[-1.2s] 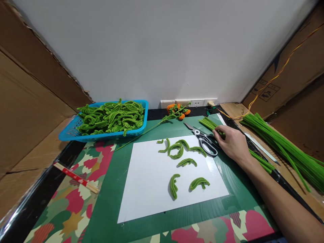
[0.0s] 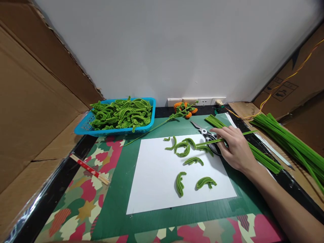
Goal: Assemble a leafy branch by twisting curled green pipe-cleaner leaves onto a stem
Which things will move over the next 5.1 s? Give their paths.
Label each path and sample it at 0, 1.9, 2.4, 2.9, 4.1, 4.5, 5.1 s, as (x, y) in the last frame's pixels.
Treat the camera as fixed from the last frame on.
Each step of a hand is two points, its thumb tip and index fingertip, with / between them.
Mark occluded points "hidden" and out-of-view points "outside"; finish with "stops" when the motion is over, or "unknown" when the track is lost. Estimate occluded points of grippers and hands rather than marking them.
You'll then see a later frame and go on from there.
long green pipe cleaner: (228, 138) hidden (260, 137) (216, 148) (230, 164) (235, 155) (235, 169)

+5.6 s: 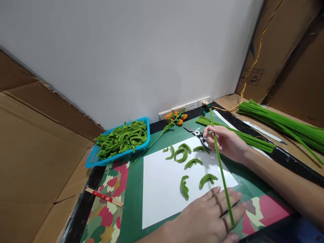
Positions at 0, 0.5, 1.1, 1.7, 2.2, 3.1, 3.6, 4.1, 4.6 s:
long green pipe cleaner: (220, 162) (220, 160) (212, 156) (191, 136) (184, 135) (180, 135) (181, 137) (188, 136) (224, 159)
black-and-white scissors: (201, 136) (201, 136) (201, 136) (201, 136) (202, 135) (202, 129) (202, 132) (202, 128) (201, 129)
curled green pipe-cleaner leaf: (184, 187) (179, 166) (173, 163) stops
curled green pipe-cleaner leaf: (208, 178) (199, 161) (192, 153) stops
curled green pipe-cleaner leaf: (193, 161) (192, 156) (186, 151) stops
left hand: outside/(256, 207) (213, 195)/(226, 176) (206, 169)/(216, 170) (187, 163)/(190, 172) (181, 160)/(187, 169) (180, 159)/(188, 170) (183, 161)/(191, 168) (184, 161)/(192, 169) (206, 178)/(210, 189)
right hand: (207, 127)/(205, 136) (209, 125)/(206, 134) (205, 129)/(205, 136) (203, 135)/(198, 136) (206, 140)/(202, 133) (208, 132)/(203, 118) (207, 139)/(203, 129) (207, 135)/(204, 122) (207, 134)/(204, 125)

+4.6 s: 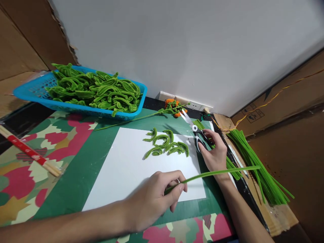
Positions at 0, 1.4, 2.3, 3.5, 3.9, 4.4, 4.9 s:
long green pipe cleaner: (213, 173) (215, 181) (215, 182) (194, 156) (201, 149) (197, 151) (195, 152)
black-and-white scissors: (198, 134) (194, 137) (191, 139) stops
left hand: (187, 185)/(184, 196) (183, 194)/(183, 202) (184, 194)/(183, 202) (181, 181)/(181, 166) (182, 178)/(182, 171) (183, 182)/(185, 183) (180, 178)/(183, 171)
right hand: (200, 141)/(203, 131) (194, 145)/(195, 137) (192, 147)/(192, 139) (197, 147)/(193, 144) (195, 159)/(187, 153) (193, 158)/(187, 158) (188, 154)/(183, 150)

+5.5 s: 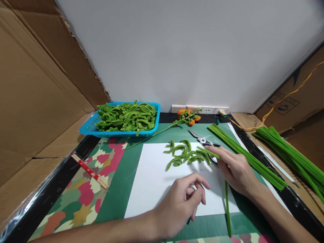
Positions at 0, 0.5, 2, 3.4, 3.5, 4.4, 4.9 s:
long green pipe cleaner: (225, 186) (227, 161) (231, 160) (215, 193) (216, 194) (184, 213) (192, 217)
left hand: (207, 187)/(209, 190) (207, 184)/(210, 181) (204, 181)/(212, 190) (200, 174)/(203, 195) (201, 174)/(203, 198) (189, 166)/(195, 185) (200, 173)/(212, 192)
right hand: (220, 157)/(207, 147) (223, 139)/(226, 127) (247, 133)/(237, 141) (206, 177)/(217, 190) (205, 175)/(217, 188) (203, 178)/(201, 182) (204, 176)/(199, 179)

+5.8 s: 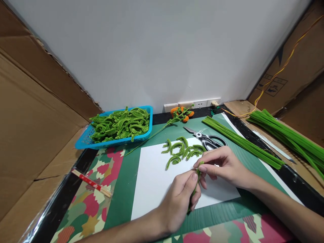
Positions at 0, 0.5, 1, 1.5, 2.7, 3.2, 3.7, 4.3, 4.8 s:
long green pipe cleaner: (195, 186) (197, 178) (196, 190) (195, 178) (204, 159) stops
left hand: (196, 169)/(203, 188) (198, 171)/(205, 190) (198, 169)/(208, 188) (193, 167)/(200, 190) (190, 165)/(193, 186) (185, 161)/(188, 185) (186, 165)/(188, 182) (185, 161)/(190, 185) (187, 162)/(193, 181)
right hand: (198, 169)/(195, 175) (198, 166)/(204, 181) (199, 166)/(198, 175) (201, 161)/(201, 166) (217, 135)/(212, 139) (217, 138)/(211, 141) (216, 137)/(210, 141) (217, 135)/(211, 139) (218, 134)/(212, 137)

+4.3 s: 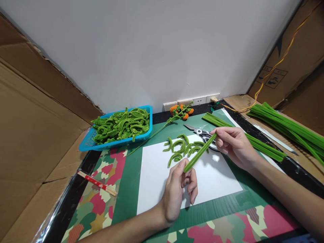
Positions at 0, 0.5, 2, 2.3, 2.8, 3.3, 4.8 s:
left hand: (186, 158)/(191, 180) (188, 159)/(194, 177) (198, 162)/(199, 172) (198, 162)/(198, 166) (192, 155)/(192, 161) (194, 157)/(193, 158) (197, 160)/(195, 165)
right hand: (216, 131)/(210, 135) (217, 130)/(211, 133) (211, 135)/(209, 143) (209, 141)/(213, 148) (208, 143)/(211, 148) (204, 163)/(199, 153) (203, 162)/(203, 167)

